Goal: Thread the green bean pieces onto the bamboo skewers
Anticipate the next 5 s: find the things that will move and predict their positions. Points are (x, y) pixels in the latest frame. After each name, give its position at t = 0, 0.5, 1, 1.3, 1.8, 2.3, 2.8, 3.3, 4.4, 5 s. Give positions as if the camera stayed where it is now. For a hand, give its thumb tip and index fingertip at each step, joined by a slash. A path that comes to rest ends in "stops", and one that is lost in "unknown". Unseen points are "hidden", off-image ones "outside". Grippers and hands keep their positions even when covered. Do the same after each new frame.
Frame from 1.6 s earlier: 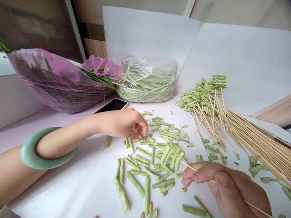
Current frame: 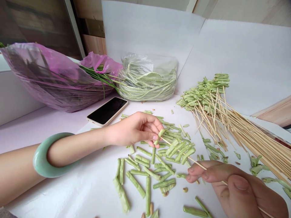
bamboo skewer with green bean pieces: (198, 163) (198, 164) (197, 164) (197, 165) (196, 164) (197, 163) (196, 162) (195, 161) (193, 163) (194, 158)
short green bean piece: (159, 136) (160, 145) (164, 151) (167, 148) (167, 147) (167, 146) (168, 145) (166, 145) (164, 148) (166, 143)
slender green bean piece: (144, 151) (144, 151) (144, 151) (144, 151) (145, 151) (157, 140) (157, 140) (157, 139) (159, 148) (162, 141)
left hand: (161, 139)/(163, 135) (165, 152)/(164, 145) (163, 154)/(164, 147) (139, 136)/(141, 145) (139, 145)/(141, 151) (161, 136)/(164, 137) (162, 136)/(164, 137) (162, 135)/(164, 136) (167, 145)/(167, 142) (167, 142)/(162, 140)

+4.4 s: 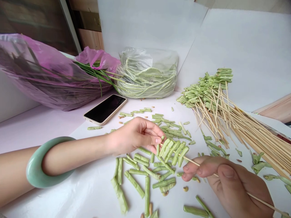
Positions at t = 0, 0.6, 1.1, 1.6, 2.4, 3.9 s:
bamboo skewer with green bean pieces: (194, 162) (195, 157) (191, 161) (203, 132) (226, 94) (236, 112)
slender green bean piece: (159, 147) (161, 140) (162, 146) hidden hidden hidden
left hand: (167, 144)/(167, 140) (166, 140)/(162, 139) (167, 148)/(162, 144) (164, 126)/(157, 125) (146, 98)/(146, 99) (153, 105)/(149, 108)
right hand: (218, 167)/(202, 176) (220, 159)/(202, 170) (216, 165)/(199, 176) (260, 143)/(250, 140) outside/(277, 111) (275, 119)/(270, 125)

